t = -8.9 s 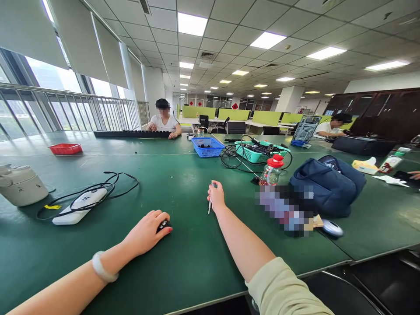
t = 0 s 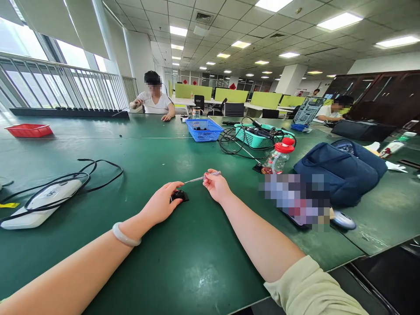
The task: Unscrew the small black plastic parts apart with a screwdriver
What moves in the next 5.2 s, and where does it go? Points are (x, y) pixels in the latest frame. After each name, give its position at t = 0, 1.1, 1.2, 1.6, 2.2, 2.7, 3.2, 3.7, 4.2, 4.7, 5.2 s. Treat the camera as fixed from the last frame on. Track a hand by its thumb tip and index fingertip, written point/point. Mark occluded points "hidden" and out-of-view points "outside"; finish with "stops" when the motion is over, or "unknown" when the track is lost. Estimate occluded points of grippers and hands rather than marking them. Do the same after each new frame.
slim silver screwdriver: (202, 178) (194, 183) (192, 187) (188, 191) (187, 194) (190, 199) (203, 183) stops
left hand: (181, 198)/(184, 186) (181, 201)/(184, 193) (181, 201)/(184, 193) (181, 200)/(184, 195) (182, 199)/(185, 195) (180, 201)/(185, 194) (182, 200)/(184, 193) (181, 200)/(184, 192) (182, 201)/(184, 193) (181, 200)/(184, 193) (182, 200)/(184, 189)
right hand: (204, 172)/(210, 171) (192, 185)/(194, 174) (190, 189)/(188, 178) (187, 195)/(181, 185) (186, 197)/(180, 195) (182, 200)/(182, 202) (205, 172)/(207, 176) (204, 174)/(206, 176) (200, 173)/(204, 176) (199, 173)/(209, 175) (203, 173)/(208, 173)

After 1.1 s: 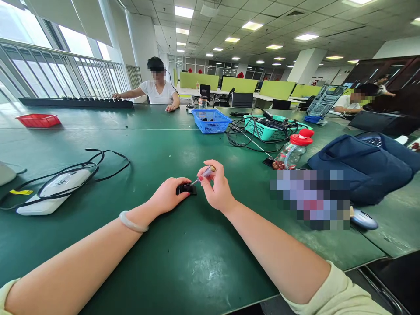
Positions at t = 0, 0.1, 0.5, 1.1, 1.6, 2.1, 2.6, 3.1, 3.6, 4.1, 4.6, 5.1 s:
slim silver screwdriver: (203, 175) (201, 179) (198, 183) (195, 186) (199, 191) (212, 174) stops
right hand: (201, 177)/(204, 165) (199, 181)/(197, 169) (197, 187)/(191, 176) (194, 189)/(188, 186) (191, 192)/(191, 193) (214, 163)/(215, 168) (214, 165)/(215, 167) (210, 165)/(213, 168) (208, 165)/(217, 166) (212, 165)/(217, 165) stops

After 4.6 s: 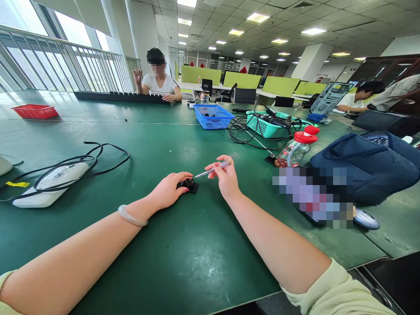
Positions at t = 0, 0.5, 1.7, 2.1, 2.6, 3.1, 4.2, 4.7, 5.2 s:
small black plastic parts: (188, 186) (188, 185) (193, 189) (194, 191) stops
left hand: (188, 188)/(192, 177) (188, 187)/(193, 179) (190, 191)/(197, 182) (191, 192)/(199, 182) stops
right hand: (213, 161)/(218, 160) (214, 158)/(220, 161) (213, 157)/(217, 163) (215, 156)/(218, 159) (216, 158)/(219, 153) (215, 160)/(219, 156) (216, 159)/(220, 151) (214, 159)/(220, 155) (214, 162)/(218, 157)

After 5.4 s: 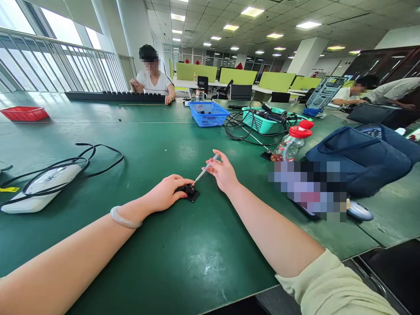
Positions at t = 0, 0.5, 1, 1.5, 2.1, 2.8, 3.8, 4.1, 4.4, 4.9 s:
slim silver screwdriver: (206, 169) (207, 169) (208, 168) (210, 167) (210, 168) (209, 168) (206, 170) (200, 173) (180, 203) (174, 219)
left hand: (186, 193)/(194, 183) (189, 193)/(194, 182) (191, 196)/(200, 177) (191, 195)/(201, 180) (190, 194)/(199, 178) (190, 194)/(198, 177) (189, 194)/(196, 176) (189, 196)/(195, 178) (189, 198)/(196, 194) (187, 193)/(194, 184)
right hand: (208, 159)/(213, 151) (210, 159)/(215, 152) (211, 159)/(215, 153) (213, 157)/(218, 149) (214, 156)/(219, 147) (213, 157)/(218, 148) (210, 162)/(212, 152) (201, 173)/(197, 163) (185, 209)/(166, 220) (175, 229)/(161, 242)

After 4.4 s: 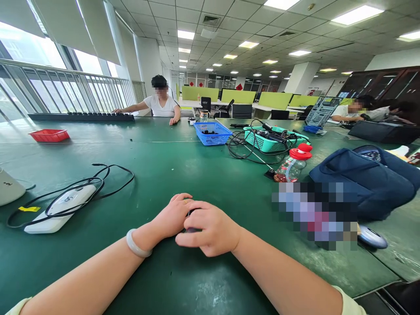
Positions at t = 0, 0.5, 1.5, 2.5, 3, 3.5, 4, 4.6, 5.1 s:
slim silver screwdriver: (191, 227) (184, 241) (212, 196) (207, 202) (209, 200) (197, 219) (182, 241) (213, 197) (206, 205)
small black plastic parts: (192, 213) (199, 212) (199, 211) (200, 211) (200, 211) (199, 209) (198, 206) (200, 210) (198, 211)
left hand: (197, 219)/(204, 215) (195, 214)/(202, 204) (197, 215)/(202, 204) (198, 216)/(204, 204) (198, 216)/(203, 205) (196, 219)/(204, 208) (197, 215)/(204, 205) (199, 214)/(203, 204) (199, 214)/(201, 208)
right hand: (195, 233)/(178, 244) (185, 252)/(171, 267) (216, 189)/(219, 181) (210, 198)/(210, 190) (211, 197)/(212, 189) (191, 229)/(176, 243) (189, 231)/(173, 243) (214, 193)/(216, 183) (204, 207)/(200, 203)

